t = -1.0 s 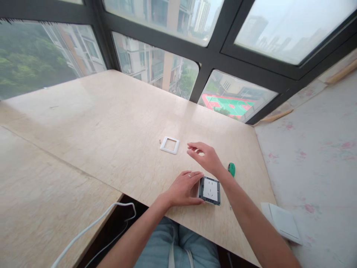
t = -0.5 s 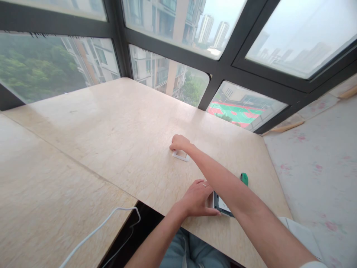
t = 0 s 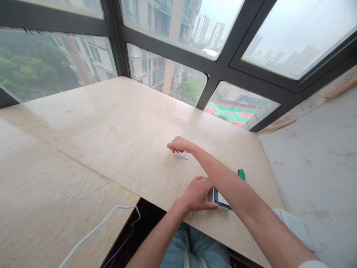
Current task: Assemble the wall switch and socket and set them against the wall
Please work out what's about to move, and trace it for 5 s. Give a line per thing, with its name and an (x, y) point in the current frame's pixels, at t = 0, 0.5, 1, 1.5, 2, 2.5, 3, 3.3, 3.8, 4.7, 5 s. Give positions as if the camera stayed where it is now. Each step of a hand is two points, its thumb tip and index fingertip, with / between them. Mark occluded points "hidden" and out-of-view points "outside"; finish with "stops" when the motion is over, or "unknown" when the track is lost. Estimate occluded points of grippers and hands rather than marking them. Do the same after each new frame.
green-handled screwdriver: (242, 175) (242, 175) (242, 175) (242, 175) (242, 175) (242, 175) (242, 175) (242, 175) (242, 175) (249, 185) (276, 188)
white socket with gray rim and box: (221, 198) (224, 195) (226, 195) (224, 194) (223, 194) (223, 194) (222, 193) (223, 193) (225, 194) stops
small metal screw: (168, 147) (209, 160) (226, 181) (220, 187) (218, 186) (218, 189) (218, 190) (218, 190) (218, 190) (218, 190) hidden
left hand: (222, 211)/(220, 187) (220, 209)/(220, 181) (223, 209)/(221, 179) (221, 203)/(220, 180) stops
right hand: (169, 149)/(173, 151) (210, 163)/(209, 165) (228, 182)/(223, 182) (222, 188)/(217, 189) (221, 192)/(215, 188) (223, 192)/(219, 195) (223, 192)/(220, 196) (223, 192)/(219, 196) (232, 191)/(225, 189) (247, 178)/(244, 176) (280, 186)/(275, 177)

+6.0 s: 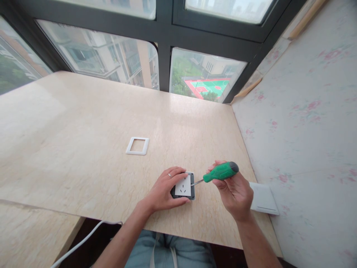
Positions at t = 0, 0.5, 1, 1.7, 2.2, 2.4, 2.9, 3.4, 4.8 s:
green-handled screwdriver: (216, 173) (214, 179) (215, 176) (215, 186) (212, 189) (210, 187) (214, 192) (214, 192) (216, 188)
right hand: (213, 180)/(215, 166) (206, 184)/(215, 172) (203, 184)/(222, 159) (213, 189)/(231, 162) (209, 184)/(218, 168) (222, 189)/(218, 163) (225, 193)/(218, 165) (222, 194)/(217, 166) (209, 188)/(209, 172)

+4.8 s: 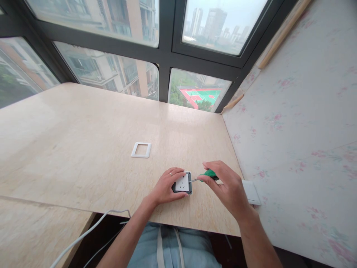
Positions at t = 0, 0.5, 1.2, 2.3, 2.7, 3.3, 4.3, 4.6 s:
green-handled screwdriver: (208, 175) (208, 177) (210, 176) (206, 174) (204, 175) (207, 173) (209, 178) (188, 172)
white socket with gray rim and box: (182, 183) (183, 183) (183, 184) (182, 183) (182, 183) (183, 184) (191, 194) (191, 194)
left hand: (187, 196)/(187, 174) (187, 195)/(188, 175) (187, 196)/(188, 175) (187, 196)/(188, 175) (187, 195)/(188, 175) (187, 196)/(188, 174) (172, 172)/(172, 162) (187, 182)/(184, 170)
right hand: (203, 177)/(202, 165) (206, 179)/(205, 162) (209, 177)/(208, 161) (199, 175)/(197, 163) (205, 178)/(199, 159) (198, 172)/(211, 174) (204, 169)/(211, 167) (179, 174)/(186, 170)

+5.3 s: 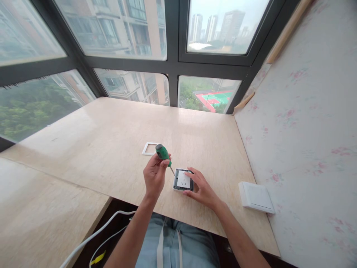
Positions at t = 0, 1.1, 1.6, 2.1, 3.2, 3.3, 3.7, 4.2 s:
green-handled screwdriver: (165, 157) (171, 159) (175, 159) (178, 163) (176, 161) (179, 163) (177, 163) (178, 160)
left hand: (168, 158)/(167, 154) (178, 163)/(170, 154) (177, 162)/(179, 154) (170, 157)/(183, 162) (164, 154)/(181, 167) (167, 161)/(182, 164) (169, 155)/(181, 169) (178, 164)/(182, 165)

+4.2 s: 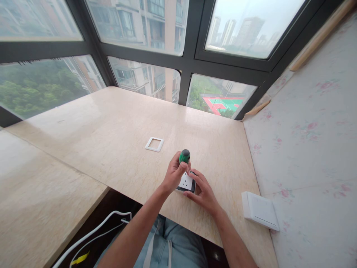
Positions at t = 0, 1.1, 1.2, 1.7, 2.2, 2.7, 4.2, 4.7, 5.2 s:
left hand: (185, 163)/(187, 165) (181, 160)/(187, 162) (185, 162)/(186, 164) (184, 162)/(185, 162) (181, 160)/(187, 164) (177, 152)/(187, 169) (179, 157)/(184, 155) (175, 152)/(188, 159) (194, 170)/(183, 160)

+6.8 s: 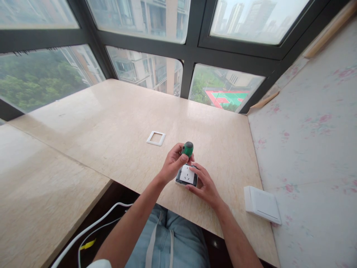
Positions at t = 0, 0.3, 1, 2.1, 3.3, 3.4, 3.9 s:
green-handled screwdriver: (187, 151) (187, 154) (177, 150) (160, 145) (171, 156) (171, 156) (167, 158)
left hand: (187, 156)/(188, 155) (181, 149)/(190, 162) (180, 151)/(181, 151) (163, 139)/(165, 139) (173, 157)/(176, 150) (174, 159)/(176, 150) (187, 183)/(185, 161)

